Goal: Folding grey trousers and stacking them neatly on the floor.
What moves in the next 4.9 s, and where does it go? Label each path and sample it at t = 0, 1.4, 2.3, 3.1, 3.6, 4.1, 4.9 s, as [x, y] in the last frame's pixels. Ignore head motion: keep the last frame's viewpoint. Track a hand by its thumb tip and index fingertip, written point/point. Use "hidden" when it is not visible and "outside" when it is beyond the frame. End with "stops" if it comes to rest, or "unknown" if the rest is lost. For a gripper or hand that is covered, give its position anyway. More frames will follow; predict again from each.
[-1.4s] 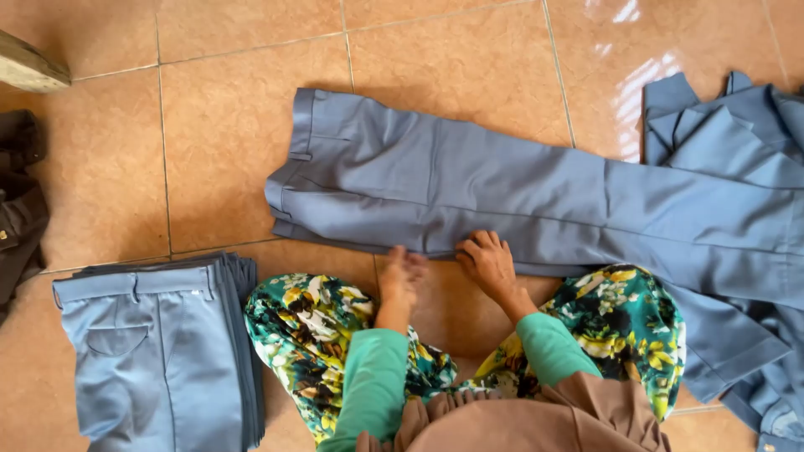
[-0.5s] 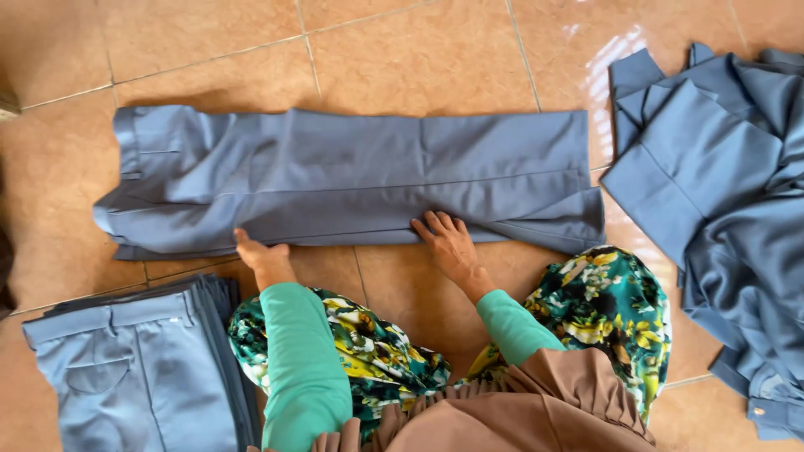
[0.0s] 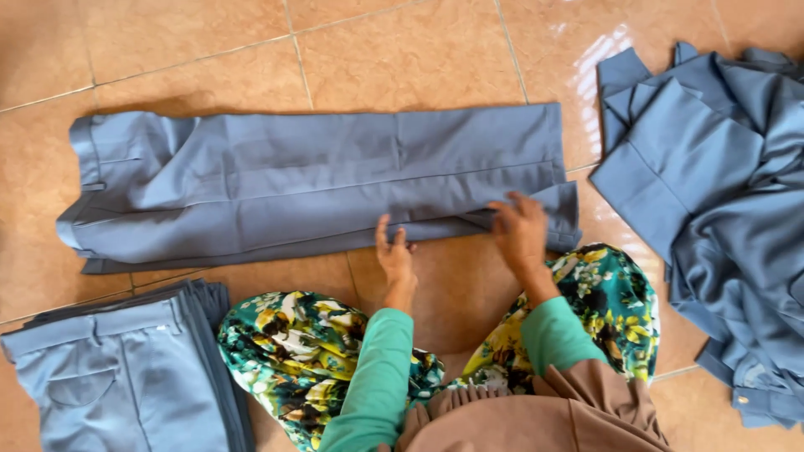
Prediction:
grey-blue trousers: [327, 188] [372, 174] [353, 189] stops
left hand: [402, 229]/[387, 216] [364, 211]/[369, 203] [384, 253]/[393, 228] [382, 236]/[382, 232] [378, 242]/[379, 240] [460, 200]/[464, 183] [445, 164]/[440, 140]
right hand: [499, 215]/[492, 206] [586, 132]/[618, 88] [586, 170]/[602, 157] [580, 210]/[587, 199] [601, 231]/[590, 220] [478, 178]/[488, 157] [506, 168]/[511, 145]

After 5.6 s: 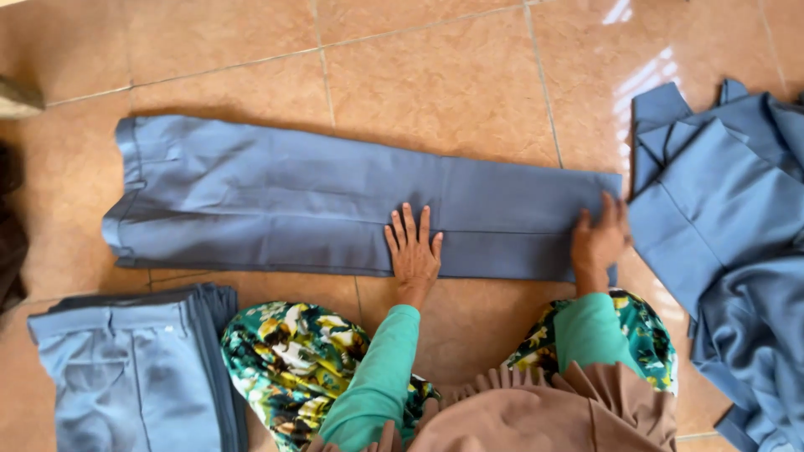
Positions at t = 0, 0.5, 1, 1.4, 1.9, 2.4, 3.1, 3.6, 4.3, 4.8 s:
grey-blue trousers: [364, 211] [363, 209] [367, 209] [381, 217] [407, 227] [373, 219] [374, 217] [370, 219] [375, 221] [396, 229]
left hand: [441, 234]/[426, 207] [404, 271]/[408, 261] [401, 269]/[400, 268] [436, 293]/[429, 246] [530, 279]/[545, 257] [390, 241]/[377, 231] [411, 237]/[399, 213] [435, 195]/[424, 170] [419, 241]/[403, 216] [432, 265]/[415, 239]
right hand: [584, 212]/[604, 193] [583, 229]/[607, 235] [584, 230]/[610, 234] [605, 216]/[611, 214] [573, 185]/[587, 151] [421, 232]/[429, 209] [502, 231]/[517, 209] [494, 191]/[501, 168] [533, 221]/[552, 201] [553, 239]/[555, 224]

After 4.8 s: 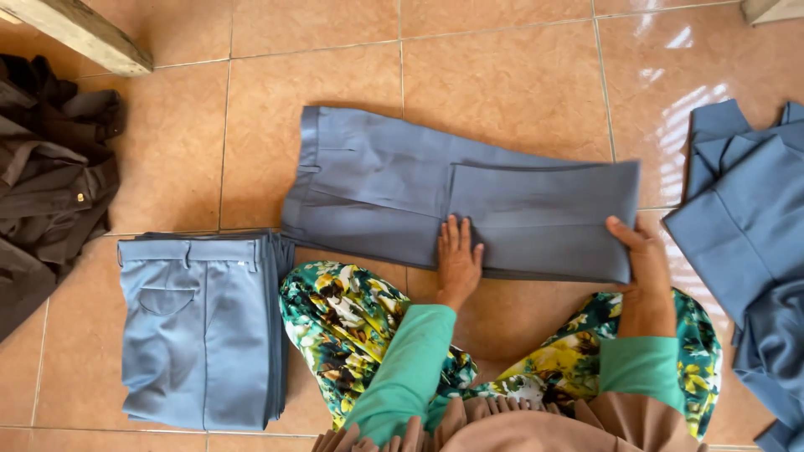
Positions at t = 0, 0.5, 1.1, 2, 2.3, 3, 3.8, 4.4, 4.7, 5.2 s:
grey-blue trousers: [452, 203] [492, 205] [476, 207] [475, 209] [475, 211] [478, 211] [478, 210] [475, 225] [412, 240] [460, 201]
left hand: [480, 245]/[465, 219] [514, 209]/[525, 209] [418, 225]/[404, 218] [436, 230]/[423, 210] [477, 208]/[462, 186] [461, 181]/[449, 155] [417, 240]/[390, 217] [440, 249]/[426, 251] [406, 242]/[371, 232] [491, 274]/[490, 305]
right hand: [610, 220]/[611, 208] [539, 201]/[561, 168] [516, 238]/[530, 214] [510, 228]/[515, 206] [482, 205]/[487, 183] [525, 171]/[543, 148] [499, 235]/[513, 208] [511, 291]/[509, 242] [504, 294]/[485, 287] [510, 251]/[520, 240]

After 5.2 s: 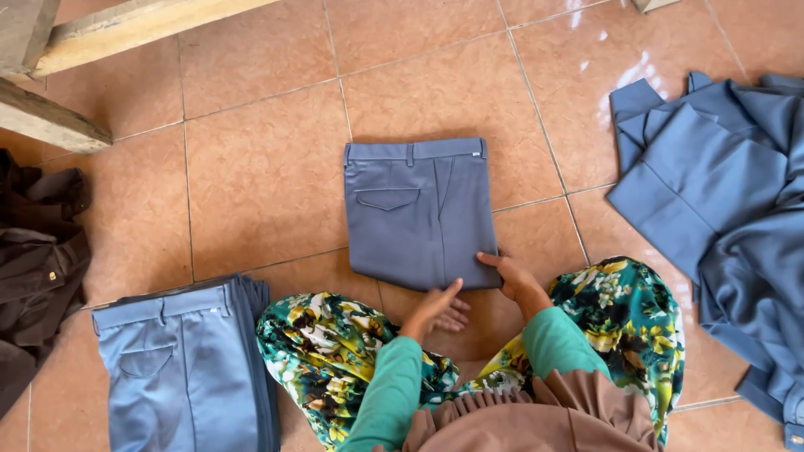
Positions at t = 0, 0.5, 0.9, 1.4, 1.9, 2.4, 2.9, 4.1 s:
grey-blue trousers: [420, 213] [437, 217] [430, 217] [431, 213] [431, 217] [446, 221] [445, 217] [174, 400]
left hand: [459, 276]/[467, 308] [372, 281]/[350, 273] [461, 246]/[453, 220] [417, 220]/[393, 198] [423, 216]/[414, 192] [402, 232]/[368, 235] [396, 224]/[386, 231] [142, 400]/[128, 408]
right hand: [473, 252]/[483, 240] [502, 250]/[516, 235] [459, 225]/[464, 201] [457, 217]/[469, 190] [447, 207]/[452, 184] [497, 205]/[521, 181] [489, 199]/[501, 191] [228, 392]/[242, 357]

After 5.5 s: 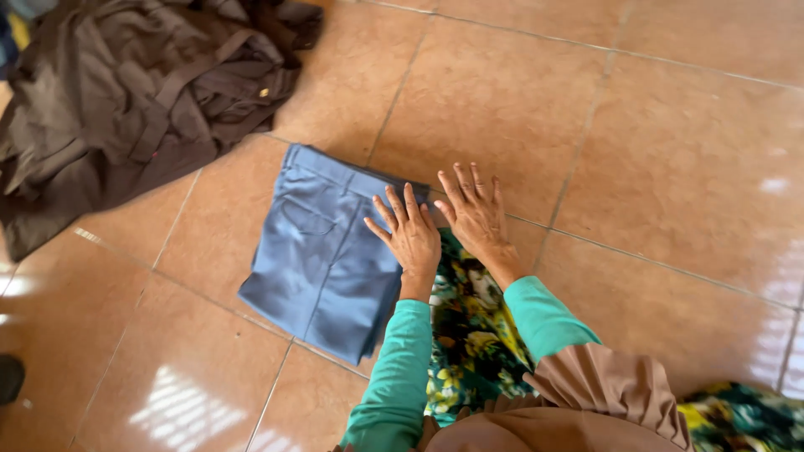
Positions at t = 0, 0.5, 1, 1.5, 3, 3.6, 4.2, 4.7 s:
left hand: [422, 207]/[405, 185] [501, 206]/[491, 182] [651, 258]/[654, 230] outside outside outside [727, 291]/[700, 263] [705, 273]/[684, 250]
right hand: [437, 201]/[441, 172] [519, 209]/[536, 182] [678, 266]/[706, 249] outside outside outside [797, 320]/[798, 316] [719, 332]/[736, 313]

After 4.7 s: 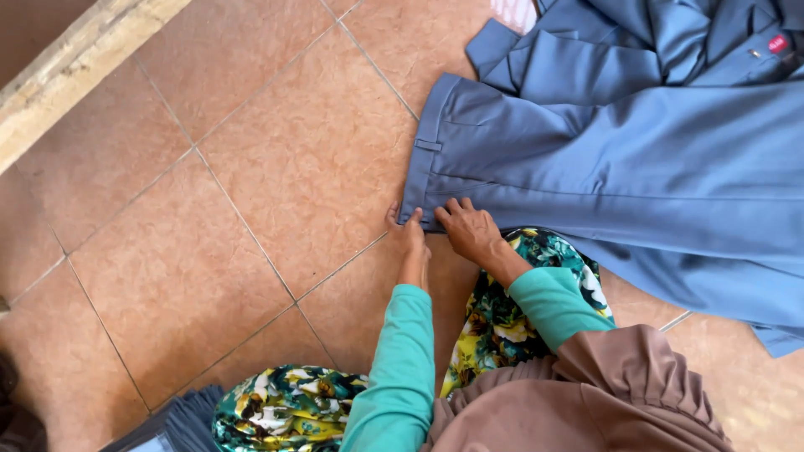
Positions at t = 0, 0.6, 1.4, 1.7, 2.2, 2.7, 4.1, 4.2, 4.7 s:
grey-blue trousers: [622, 182] [495, 187] [493, 182] [400, 202] [374, 216] [375, 227] [291, 236] stops
left hand: [418, 199]/[395, 197] [276, 295]/[257, 306] [330, 264]/[357, 262] [257, 299]/[278, 291] [317, 289]/[336, 298] [316, 287]/[340, 295] [232, 309]/[261, 306] [239, 310]/[268, 311] [314, 283]/[292, 259]
right hand: [453, 236]/[444, 217] [365, 286]/[344, 277] [409, 262]/[398, 258] [383, 271]/[368, 264] [426, 252]/[408, 236] [426, 257]/[425, 266] [414, 255]/[395, 238] [421, 249]/[401, 234] [417, 180]/[423, 175]

